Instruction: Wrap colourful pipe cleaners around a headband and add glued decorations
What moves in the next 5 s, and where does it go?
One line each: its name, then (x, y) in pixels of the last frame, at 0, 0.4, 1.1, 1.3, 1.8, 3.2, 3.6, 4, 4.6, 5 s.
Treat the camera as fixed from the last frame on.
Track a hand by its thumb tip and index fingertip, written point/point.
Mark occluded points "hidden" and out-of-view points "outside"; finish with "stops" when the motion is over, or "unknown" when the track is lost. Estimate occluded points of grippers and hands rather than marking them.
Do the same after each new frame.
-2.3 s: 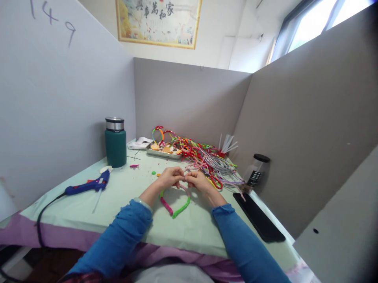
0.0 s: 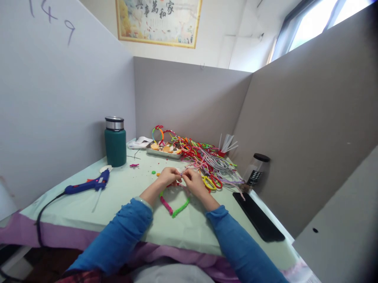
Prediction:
multicoloured pipe-cleaner headband: (175, 200) (175, 200) (175, 200) (175, 200) (175, 200) (176, 179) (177, 177) (179, 173) (176, 173) (120, 171)
lilac pipe-cleaner coil: (181, 175) (183, 174) (183, 175) (183, 175) (188, 178) hidden (185, 182) stops
left hand: (182, 178)/(181, 179) (186, 174)/(183, 178) (185, 177)/(183, 179) (185, 176)/(183, 179) (177, 175)/(177, 175) (174, 163)/(168, 167) (172, 160)/(171, 165) (174, 161)/(169, 169) (177, 166)/(177, 173) (123, 174)/(126, 172)
right hand: (184, 175)/(183, 178) (185, 174)/(185, 178) (184, 176)/(185, 179) (184, 175)/(185, 180) (189, 178)/(189, 180) (185, 175)/(185, 178) (190, 163)/(186, 171) (190, 165)/(186, 167) (190, 165)/(188, 161) (185, 167)/(182, 165)

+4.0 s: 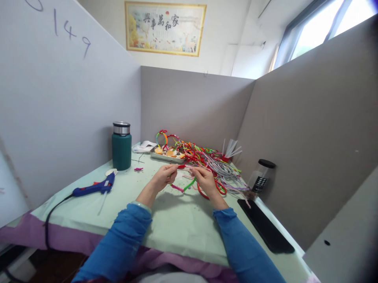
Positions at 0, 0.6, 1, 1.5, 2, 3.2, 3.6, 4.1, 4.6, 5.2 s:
multicoloured pipe-cleaner headband: (183, 178) (180, 177) (125, 174) (88, 190) (85, 176) (165, 158) (175, 172) (171, 173) (172, 173) (179, 177)
blue hot glue gun: (99, 188) (99, 188) (99, 188) (98, 187) (98, 171) (207, 173) (201, 176) (199, 178) (197, 179) (195, 174)
left hand: (178, 166)/(174, 174) (182, 171)/(182, 178) (130, 177)/(132, 176) (84, 195)/(96, 185) (89, 181)/(91, 175) (159, 151)/(160, 154) (167, 162)/(169, 163) (167, 161)/(166, 165) (166, 163)/(164, 166) (179, 169)/(180, 169)
right hand: (194, 170)/(190, 172) (194, 170)/(192, 166) (189, 172)/(186, 170) (179, 180)/(175, 184) (176, 183)/(175, 189) (201, 174)/(197, 171) (196, 183)/(191, 180) (194, 181)/(189, 181) (192, 184)/(187, 183) (190, 178)/(186, 170)

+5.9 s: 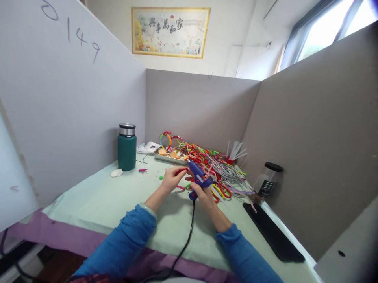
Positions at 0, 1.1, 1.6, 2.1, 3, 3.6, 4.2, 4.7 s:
multicoloured pipe-cleaner headband: (182, 178) (181, 163) (181, 163) (181, 162) (181, 163) (181, 163) (171, 157) (161, 159)
blue hot glue gun: (198, 178) (200, 181) (200, 181) (200, 181) (200, 181) (199, 181) (182, 196) (174, 205)
left hand: (187, 172)/(189, 169) (180, 168)/(182, 169) (181, 169)/(182, 170) (180, 168)/(182, 170) (180, 168)/(181, 170) (180, 168)/(181, 170) (168, 161)/(169, 162) (161, 160)/(162, 161)
right hand: (192, 182)/(189, 174) (194, 185)/(192, 192) (194, 184)/(193, 194) (194, 184)/(194, 195) (193, 185)/(194, 195) (193, 184)/(193, 194) (181, 202)/(185, 198) (166, 179)/(168, 179)

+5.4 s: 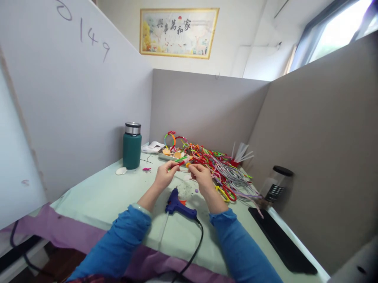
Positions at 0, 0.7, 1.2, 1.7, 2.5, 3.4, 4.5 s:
multicoloured pipe-cleaner headband: (182, 161) (181, 162) (182, 162) (184, 171) (182, 176) (180, 167) (171, 163)
blue hot glue gun: (178, 206) (178, 206) (178, 206) (178, 206) (178, 206) (178, 206) (206, 172)
orange pipe-cleaner coil: (188, 165) (186, 165) (182, 161) (180, 158) (180, 159) (180, 156) (169, 150)
left hand: (178, 166)/(179, 166) (180, 168)/(181, 169) (178, 165)/(178, 165) (177, 163)/(178, 161) (177, 163)/(180, 161) (174, 160)/(175, 164) (161, 156)/(163, 158)
right hand: (190, 165)/(189, 168) (187, 164)/(188, 170) (190, 164)/(189, 171) (197, 166)/(194, 167) (194, 168)/(191, 171) (195, 167)/(194, 166) (202, 175)/(198, 175)

